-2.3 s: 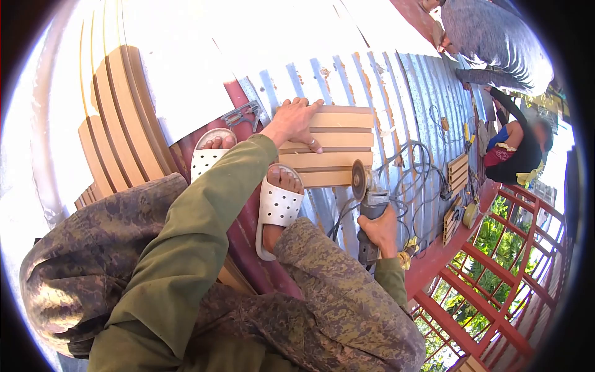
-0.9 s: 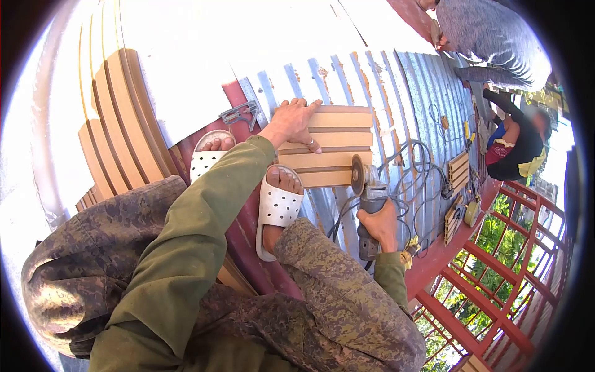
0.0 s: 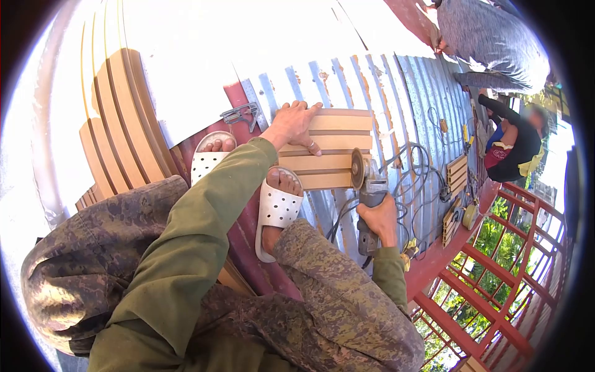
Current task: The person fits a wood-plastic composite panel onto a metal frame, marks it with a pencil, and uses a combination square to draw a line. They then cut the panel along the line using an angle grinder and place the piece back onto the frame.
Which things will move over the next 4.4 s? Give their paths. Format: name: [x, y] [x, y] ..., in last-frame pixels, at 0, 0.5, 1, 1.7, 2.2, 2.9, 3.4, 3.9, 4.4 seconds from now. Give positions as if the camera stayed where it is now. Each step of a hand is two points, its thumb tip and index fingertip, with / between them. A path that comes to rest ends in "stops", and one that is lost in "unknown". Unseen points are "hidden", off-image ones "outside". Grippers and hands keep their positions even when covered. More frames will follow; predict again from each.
gray corded angle grinder: [371, 196] [371, 192] [372, 189] [372, 185] [372, 182] [373, 177] [373, 171] [374, 167] [373, 162]
right hand: [361, 204]/[374, 196] [362, 201]/[374, 193] [362, 199]/[375, 192] [362, 194]/[374, 186] [363, 191]/[376, 182] [363, 185]/[377, 176] [364, 181]/[376, 174] [364, 177]/[378, 163] [362, 172]/[378, 160]

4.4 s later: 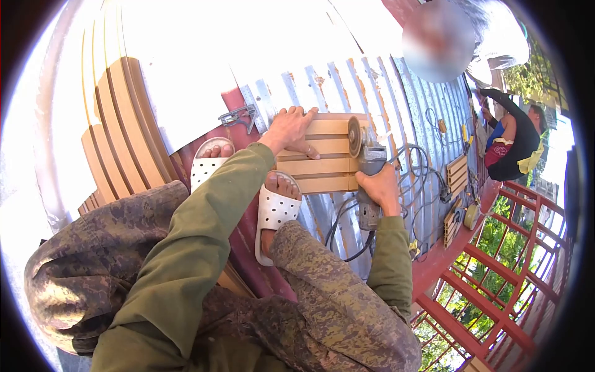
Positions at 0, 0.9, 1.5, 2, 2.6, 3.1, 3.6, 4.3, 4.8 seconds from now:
gray corded angle grinder: [370, 165] [370, 158] [370, 149] [370, 150] [369, 145] [371, 151] [372, 165] [370, 153] [372, 166]
right hand: [359, 174]/[375, 162] [361, 167]/[372, 165] [359, 159]/[375, 156] [360, 160]/[375, 156] [359, 156]/[374, 153] [361, 161]/[374, 156] [361, 174]/[374, 168] [360, 164]/[375, 160] [360, 176]/[374, 165]

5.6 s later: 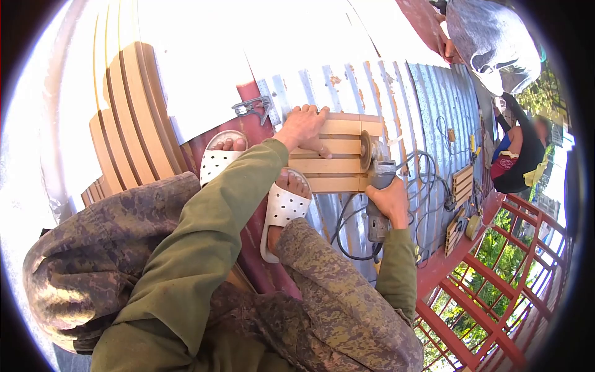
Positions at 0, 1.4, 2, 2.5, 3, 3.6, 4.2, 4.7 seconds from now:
gray corded angle grinder: [380, 179] [378, 191] [379, 211] [377, 206] [378, 197] [378, 212] stops
right hand: [371, 187]/[387, 180] [369, 200]/[381, 193] [370, 218]/[380, 210] [368, 214]/[379, 205] [368, 206]/[380, 199] [369, 220]/[380, 211] stops

